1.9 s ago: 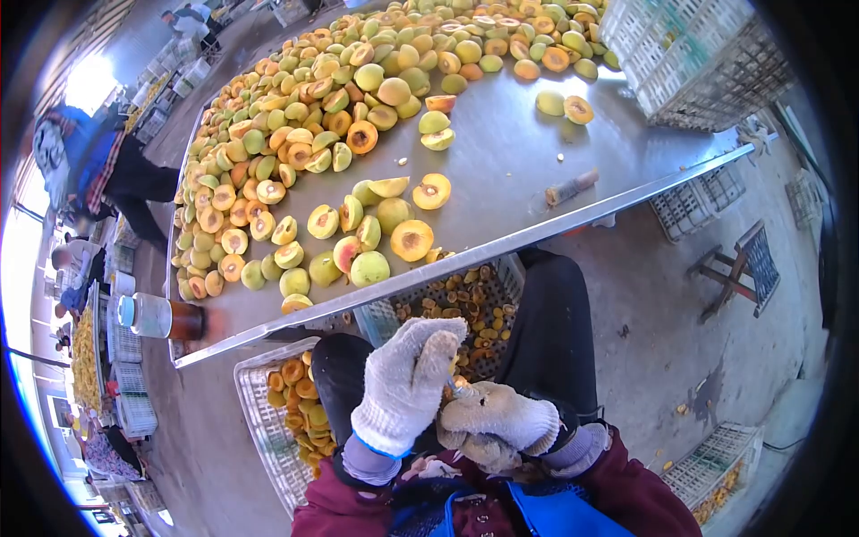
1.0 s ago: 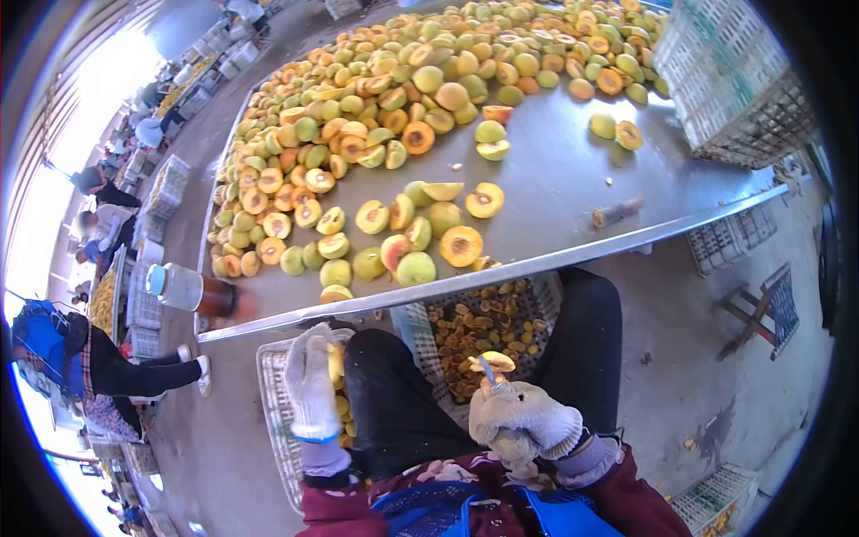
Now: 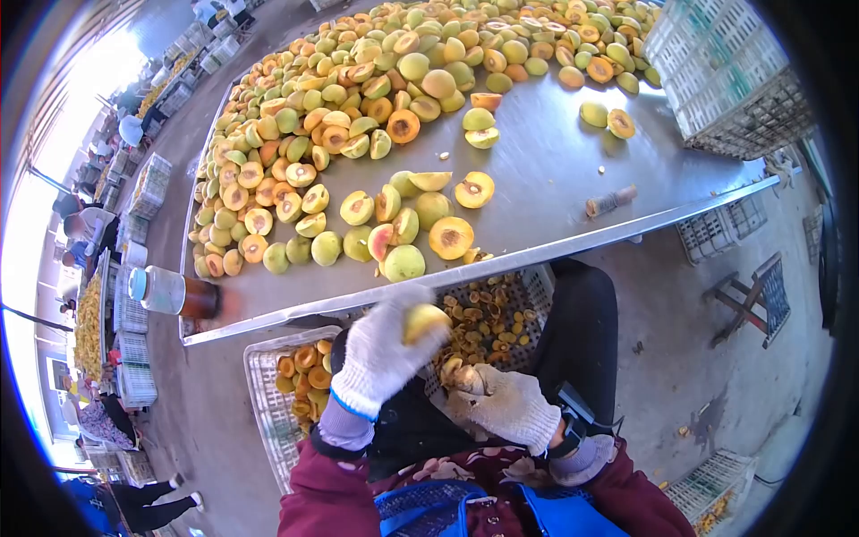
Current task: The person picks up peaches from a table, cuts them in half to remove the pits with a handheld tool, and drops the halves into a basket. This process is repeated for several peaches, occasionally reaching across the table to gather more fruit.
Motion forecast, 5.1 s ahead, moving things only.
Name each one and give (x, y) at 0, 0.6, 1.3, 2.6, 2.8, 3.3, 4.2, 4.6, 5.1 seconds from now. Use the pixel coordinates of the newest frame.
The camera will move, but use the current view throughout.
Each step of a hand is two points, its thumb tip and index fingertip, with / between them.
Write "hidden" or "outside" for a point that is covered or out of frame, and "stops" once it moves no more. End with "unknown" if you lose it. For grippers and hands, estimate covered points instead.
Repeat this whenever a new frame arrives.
metal loop pitting tool: (466, 379) (474, 380) (479, 388) (496, 379) (480, 382) (482, 382) (502, 395) (514, 402) (518, 413)
yellow-orange peach half: (424, 325) (461, 361) (482, 371) (450, 364) (462, 366) (470, 372) (505, 386) (525, 393) (518, 390)
left hand: (440, 331)/(423, 298) (418, 335)/(464, 319) (467, 341)/(491, 331) (466, 360)/(461, 331) (435, 345)/(458, 320) (443, 359)/(462, 318) (533, 377)/(541, 345) (514, 383)/(538, 372) (502, 375)/(541, 352)
right hand: (451, 403)/(466, 397) (457, 408)/(465, 397) (463, 420)/(476, 400) (480, 404)/(480, 393) (467, 408)/(472, 398) (467, 410)/(476, 397) (504, 446)/(496, 447) (514, 441)/(488, 447) (522, 442)/(540, 463)

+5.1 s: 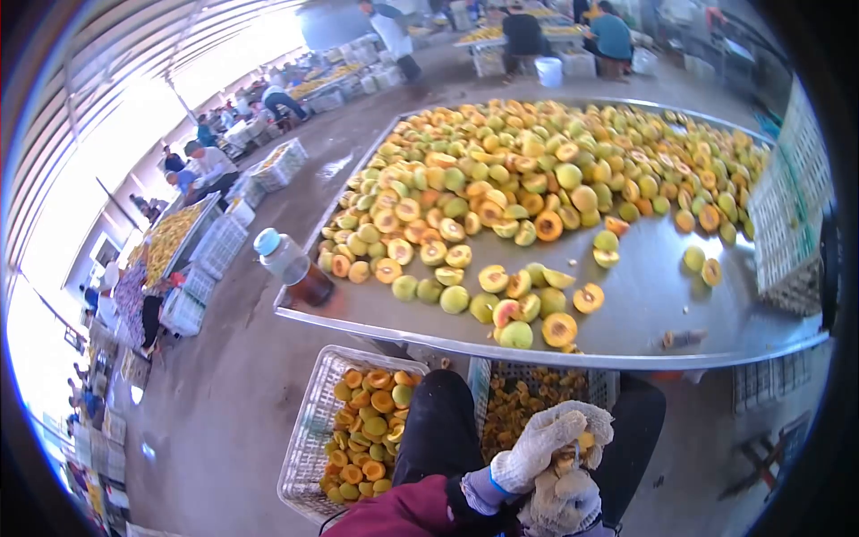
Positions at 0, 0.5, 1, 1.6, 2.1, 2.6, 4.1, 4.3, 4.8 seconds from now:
metal loop pitting tool: (574, 459) (560, 450) (548, 441) (529, 438) (549, 434) (570, 431) (564, 458) (560, 458) (550, 457)
green-yellow peach half: (529, 307) (529, 307) (529, 307) (522, 306) (516, 305) (541, 420) hidden hidden (556, 435)
red-blushed peach half: (506, 313) (506, 313) (506, 313) (532, 296) (519, 331) stops
left hand: (581, 421)/(606, 419) (565, 411)/(586, 407) (418, 354)/(407, 345) (529, 320)/(519, 267) (518, 325)/(512, 294) (546, 416)/(558, 389) (589, 427)/(600, 415) (601, 452)/(612, 432) (566, 398)/(575, 397)
right hand: (570, 481)/(572, 505) (563, 476)/(556, 495) (552, 457)/(554, 460) (519, 456)/(517, 455) (525, 450)/(520, 447) (546, 438)/(546, 432) (556, 472)/(548, 485) (569, 488)/(569, 511) (551, 478)/(538, 489)

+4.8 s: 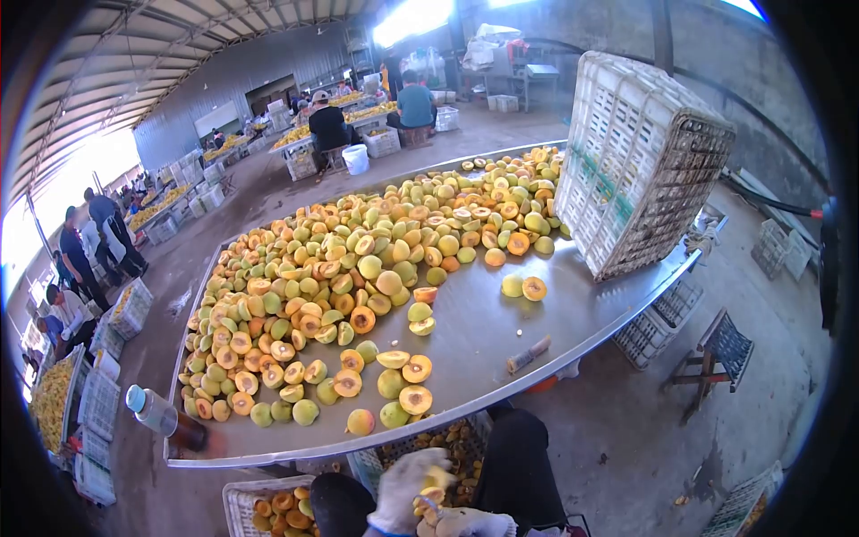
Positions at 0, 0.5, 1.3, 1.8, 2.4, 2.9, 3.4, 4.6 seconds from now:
metal loop pitting tool: (428, 509) (417, 495) (424, 496) (431, 491) (431, 495) (443, 493) (464, 473) (435, 517)
red-blushed peach half: (360, 422) (360, 422) (375, 450) (404, 470) (408, 479) (430, 475) (424, 497) (430, 503)
left hand: (421, 459)/(434, 453) (341, 435)/(334, 421) (381, 450)/(384, 430) (378, 455)/(405, 446) (383, 459)/(409, 451) (410, 458)/(435, 450) (424, 496)/(418, 469) (416, 478)/(432, 479)
right hand: (439, 524)/(438, 536) (418, 518)/(422, 530) (411, 510)/(406, 487) (415, 508)/(426, 491) (418, 508)/(432, 498) (428, 514)/(432, 511) (446, 491)/(450, 487) outside

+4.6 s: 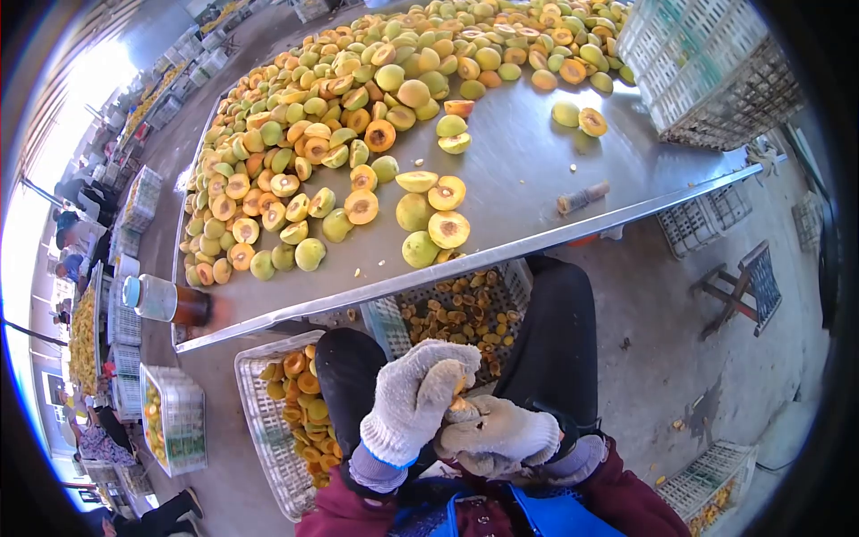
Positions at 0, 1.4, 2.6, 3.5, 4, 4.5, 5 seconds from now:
metal loop pitting tool: (460, 408) (429, 376) (449, 379) (446, 400) (445, 412) (448, 373) (446, 378)
green-yellow peach half: (310, 254) (372, 304) (440, 357) (430, 363) (425, 367) hidden hidden
large orange peach half: (448, 228) (448, 228) (448, 228) (448, 228) (448, 228) (448, 228) (398, 201)
left hand: (442, 357)/(463, 357) (338, 295)/(367, 271) (417, 341)/(437, 328) (479, 361)/(481, 340) (396, 317)/(430, 323) (452, 214)/(442, 181) (397, 204)/(398, 182)
right hand: (440, 437)/(449, 449) (418, 398)/(429, 396) (432, 404)/(439, 401) (458, 424)/(452, 438) (457, 460)/(456, 468) (443, 412)/(450, 418) (433, 410)/(444, 415)

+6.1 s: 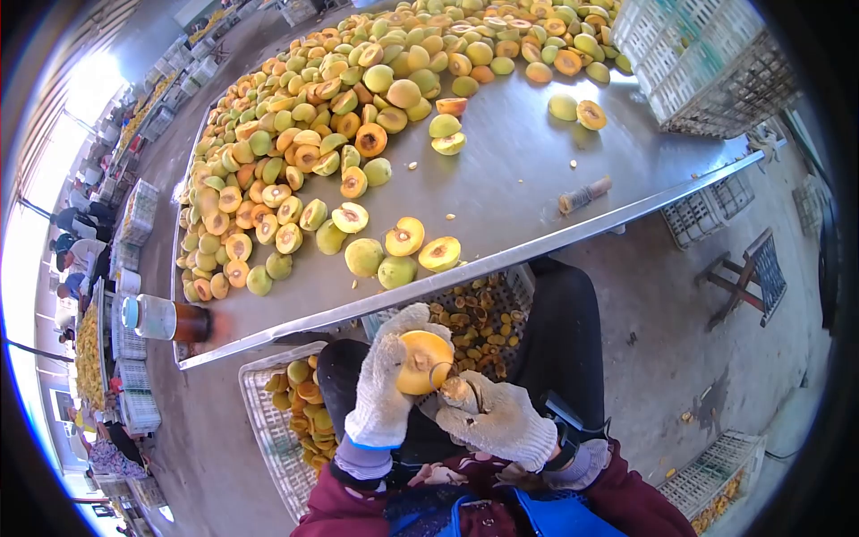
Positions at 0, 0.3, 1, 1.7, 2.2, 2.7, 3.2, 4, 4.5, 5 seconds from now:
metal loop pitting tool: (454, 388) (461, 388) (475, 423) (448, 394) (450, 380) (468, 392) (476, 399) (492, 390) (463, 404) (453, 419)
large orange peach half: (421, 361) (444, 372) (480, 395) hidden hidden hidden hidden hidden hidden hidden
large yellow-green peach half: (364, 256) (364, 256) (364, 256) (363, 256) (416, 353) (455, 370) (467, 375) (469, 384) (470, 389) (446, 423)
left hand: (397, 342)/(419, 316) (406, 372)/(438, 328) (474, 398)/(479, 368) (367, 265)/(362, 228) (382, 330)/(424, 312) (455, 367)/(453, 336) (469, 372)/(464, 342) (489, 350)/(495, 326) (447, 360)/(465, 339) (429, 388)/(444, 363)
right hand: (437, 415)/(449, 394) (443, 416)/(456, 393) (468, 458)/(474, 469) (436, 432)/(430, 422) (435, 408)/(448, 390) (446, 420)/(453, 406) (457, 429)/(457, 432) (468, 411)/(474, 431) (445, 436)/(445, 444) (436, 441)/(456, 420)

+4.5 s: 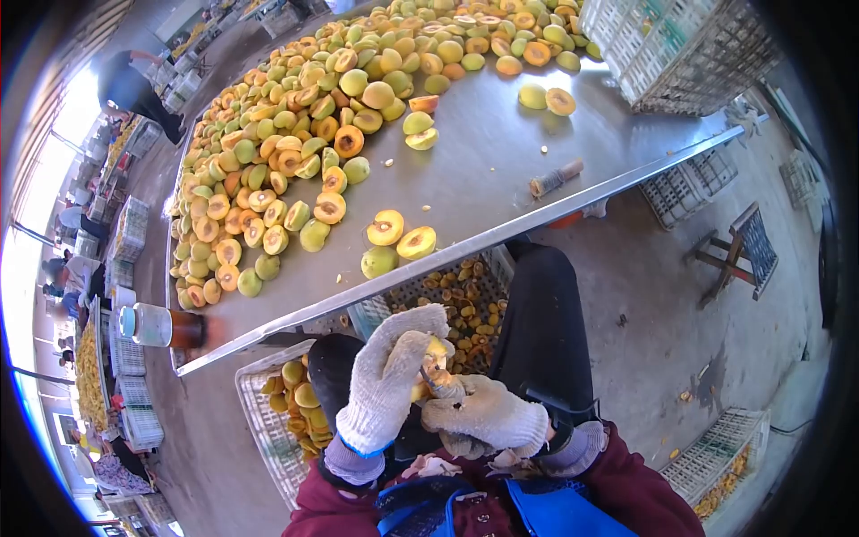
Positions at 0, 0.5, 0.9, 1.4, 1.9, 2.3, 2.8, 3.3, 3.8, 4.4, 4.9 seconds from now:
metal loop pitting tool: (442, 383) (434, 398) (442, 444) (444, 431) (445, 415) (443, 395) (450, 405) (460, 374) (437, 381) (413, 407) (426, 406)
large yellow-green peach half: (435, 356) (418, 388) (378, 457) (396, 422) (412, 390) (388, 407) (360, 426) (374, 414) (380, 411) (364, 407) (387, 403)
left hand: (418, 335)/(436, 316) (403, 363)/(419, 341) (424, 424)/(415, 389) (446, 395)/(441, 366) (439, 373)/(442, 341) (421, 364)/(438, 351) (365, 384)/(376, 360) (384, 407)/(390, 357) (410, 396)/(387, 366) (330, 383)/(364, 345) (383, 398)/(394, 361)
right hand: (425, 414)/(428, 424) (419, 421)/(438, 401) (410, 478)/(416, 471) (429, 446)/(427, 443) (426, 442)/(432, 446) (424, 419)/(441, 399) (431, 412)/(452, 410) (423, 406)/(434, 380) (411, 405)/(426, 377) (399, 430)/(419, 401) (408, 436)/(422, 415)

